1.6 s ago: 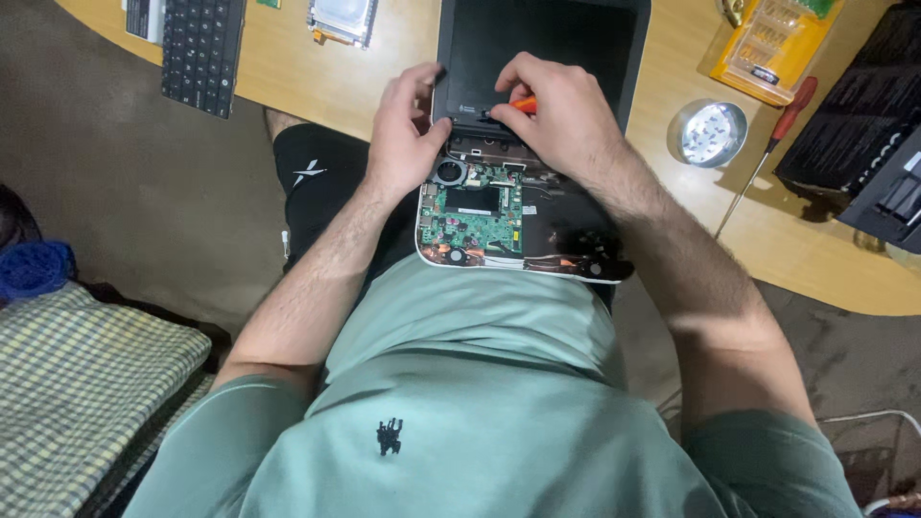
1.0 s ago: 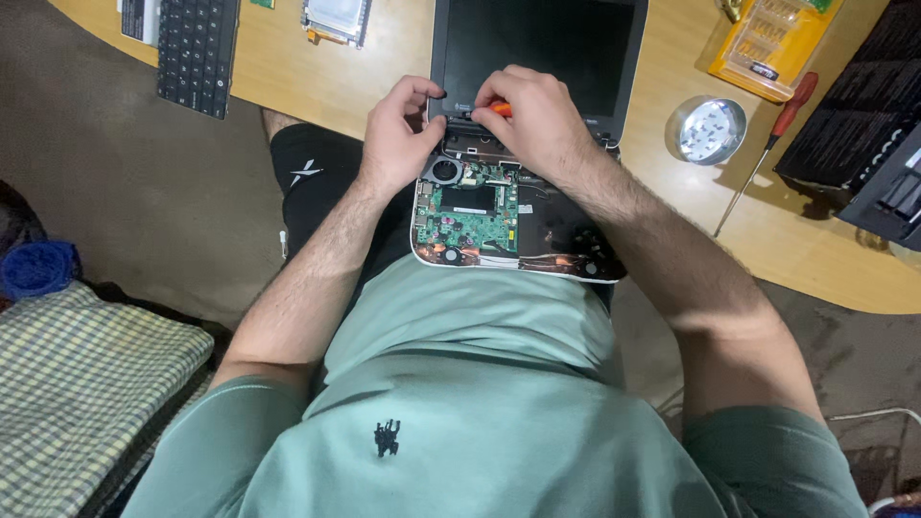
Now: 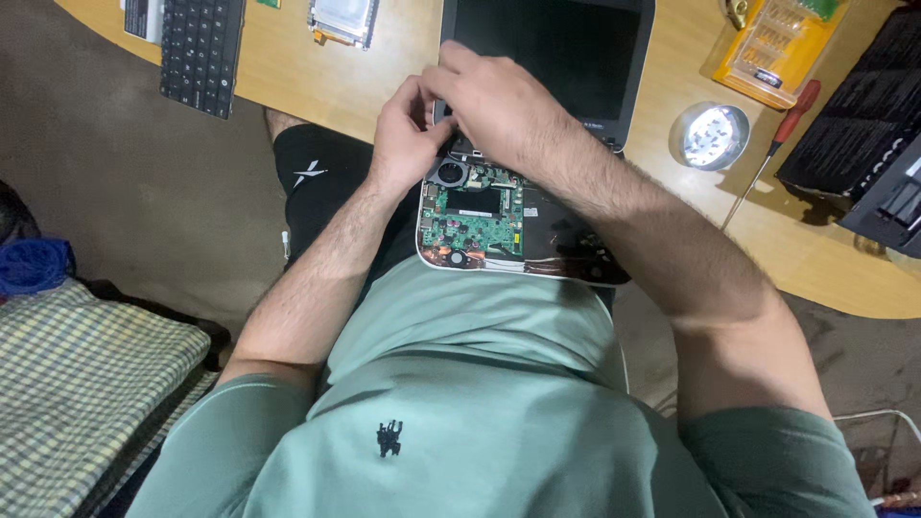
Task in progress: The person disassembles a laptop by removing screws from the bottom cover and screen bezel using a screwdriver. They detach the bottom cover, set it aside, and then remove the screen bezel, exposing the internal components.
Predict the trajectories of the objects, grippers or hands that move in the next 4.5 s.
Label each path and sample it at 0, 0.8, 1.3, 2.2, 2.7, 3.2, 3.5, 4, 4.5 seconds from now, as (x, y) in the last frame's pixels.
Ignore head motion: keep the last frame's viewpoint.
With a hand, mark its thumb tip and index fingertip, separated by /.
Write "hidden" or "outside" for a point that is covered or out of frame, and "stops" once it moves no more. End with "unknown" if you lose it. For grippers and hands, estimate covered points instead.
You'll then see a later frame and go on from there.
open laptop with exposed motherboard: (531, 147) (530, 145) (526, 148) (537, 146) (537, 146) (537, 146) (538, 142) (542, 141) (510, 139)
small orange-handled screwdriver: hidden hidden (489, 97) (532, 102) (528, 109) (672, 73) (680, 55) (690, 40) (671, 75)
left hand: (456, 115)/(440, 105) (448, 121)/(444, 98) (441, 120)/(449, 100) (480, 112)/(483, 103) (479, 112)/(490, 105) (432, 113)/(420, 59) (439, 121)/(431, 65) (444, 121)/(433, 59) (417, 114)/(408, 52)
right hand: (460, 118)/(439, 91) (449, 109)/(467, 73) (493, 101)/(481, 67) (504, 117)/(497, 101) (508, 107)/(504, 100) (659, 74)/(673, 76) (667, 58)/(688, 63) (680, 49)/(698, 44) (663, 77)/(663, 55)

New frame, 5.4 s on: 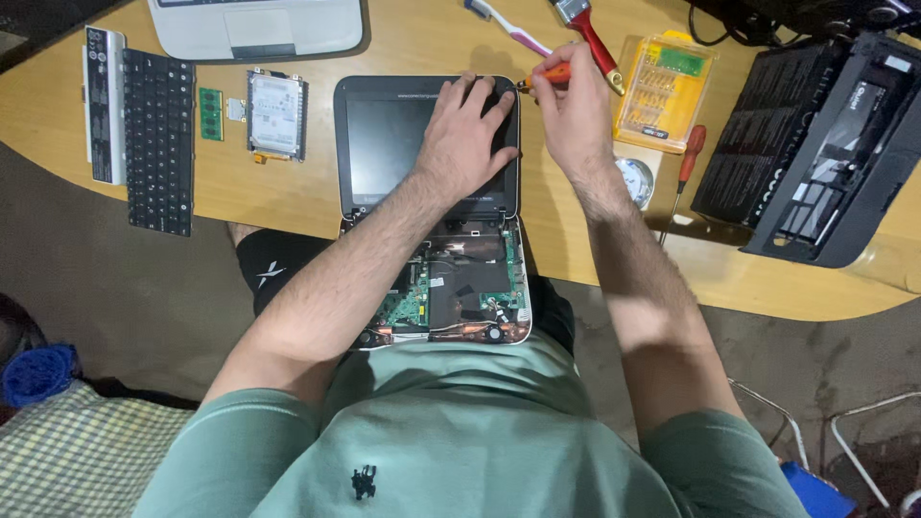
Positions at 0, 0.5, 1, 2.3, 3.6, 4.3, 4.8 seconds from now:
small orange-handled screwdriver: (547, 76) (538, 73) hidden hidden hidden (522, 79) (550, 84)
right hand: (540, 76)/(546, 69) (518, 82)/(530, 59) (520, 76)/(481, 28) (504, 54)/(525, 42) (521, 68)/(513, 45) (521, 81)/(512, 50) (546, 84)/(543, 69)

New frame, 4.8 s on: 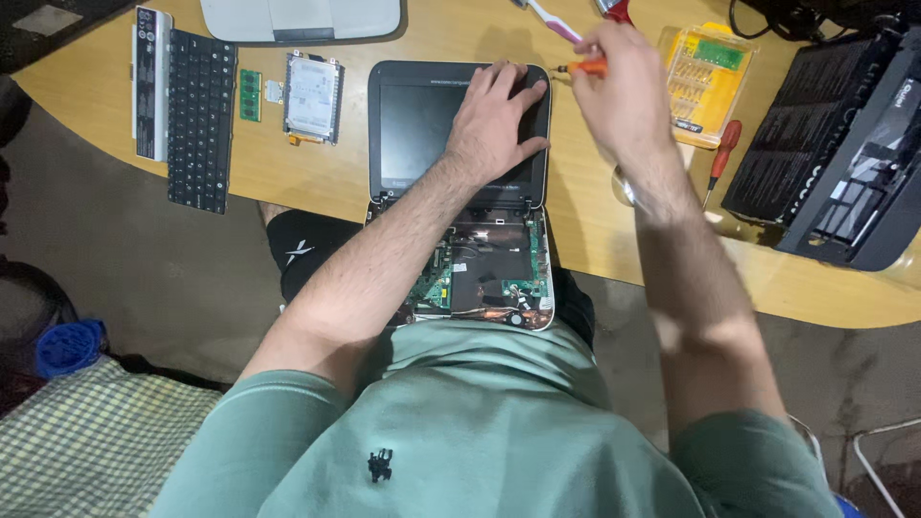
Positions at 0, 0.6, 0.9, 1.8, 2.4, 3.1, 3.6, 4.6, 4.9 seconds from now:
small orange-handled screwdriver: (584, 68) (587, 158) (585, 163) (579, 187) (579, 193) (582, 194) (590, 195) (545, 191) (544, 191)
left hand: (547, 145)/(541, 83) (547, 141)/(541, 85) (556, 136)/(554, 94) (597, 106)/(594, 99) (601, 101)/(600, 97) (544, 98)/(552, 85) (390, 186)/(357, 163) (384, 199)/(364, 149) (382, 199)/(362, 147)
right hand: (580, 67)/(578, 52) (584, 163)/(588, 145) (579, 163)/(587, 156) (575, 188)/(583, 183) (573, 194)/(580, 186) (576, 191)/(584, 186) (579, 195)/(604, 181) (537, 194)/(537, 176) (535, 194)/(538, 178)

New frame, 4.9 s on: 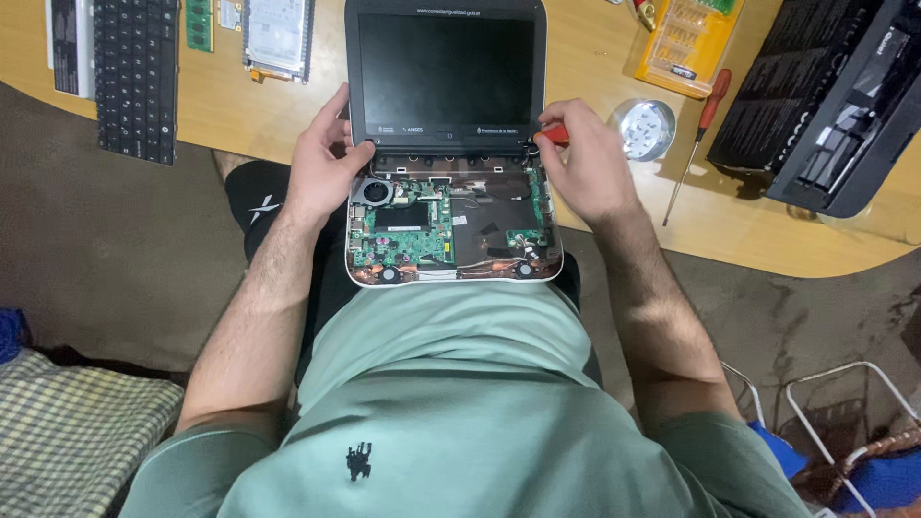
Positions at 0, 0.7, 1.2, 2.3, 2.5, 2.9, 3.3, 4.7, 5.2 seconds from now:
small orange-handled screwdriver: (550, 135) (530, 139) hidden hidden (534, 138) (537, 136) hidden (569, 149) (585, 157)
left hand: (370, 145)/(345, 86) (372, 145)/(346, 86) (370, 150)/(346, 93) (372, 144)/(346, 85) (373, 144)/(347, 85) (373, 145)/(346, 85) (373, 145)/(347, 86) (499, 148)/(510, 127) (497, 155)/(521, 138)
right hand: (540, 140)/(543, 122) (530, 146)/(509, 103) (527, 134)/(532, 109) (518, 133)/(540, 112) (531, 146)/(527, 126) (537, 133)/(528, 103) (519, 143)/(531, 106) (563, 146)/(564, 145) (580, 152)/(581, 154)

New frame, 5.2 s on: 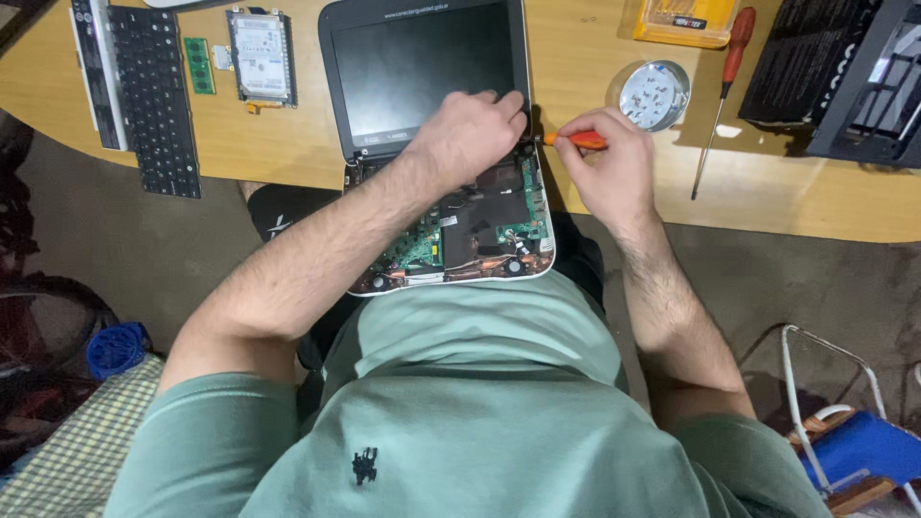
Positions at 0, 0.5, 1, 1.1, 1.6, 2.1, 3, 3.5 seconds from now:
small orange-handled screwdriver: (567, 140) (571, 143) (573, 146) (573, 145) (547, 140) (550, 131) (553, 126) (581, 71)
left hand: (483, 148)/(506, 127) (502, 129)/(510, 114) (512, 121)/(515, 111) (520, 119)/(520, 110) (509, 104)/(502, 112) (507, 100)/(504, 108) (509, 87)/(511, 100) (517, 55)/(520, 48)
right hand: (562, 136)/(562, 137) (567, 140)/(568, 138) (568, 144)/(572, 141) (569, 144)/(573, 141) (545, 141)/(558, 141) (548, 133)/(561, 133) (551, 126)/(561, 124) (581, 73)/(589, 76)

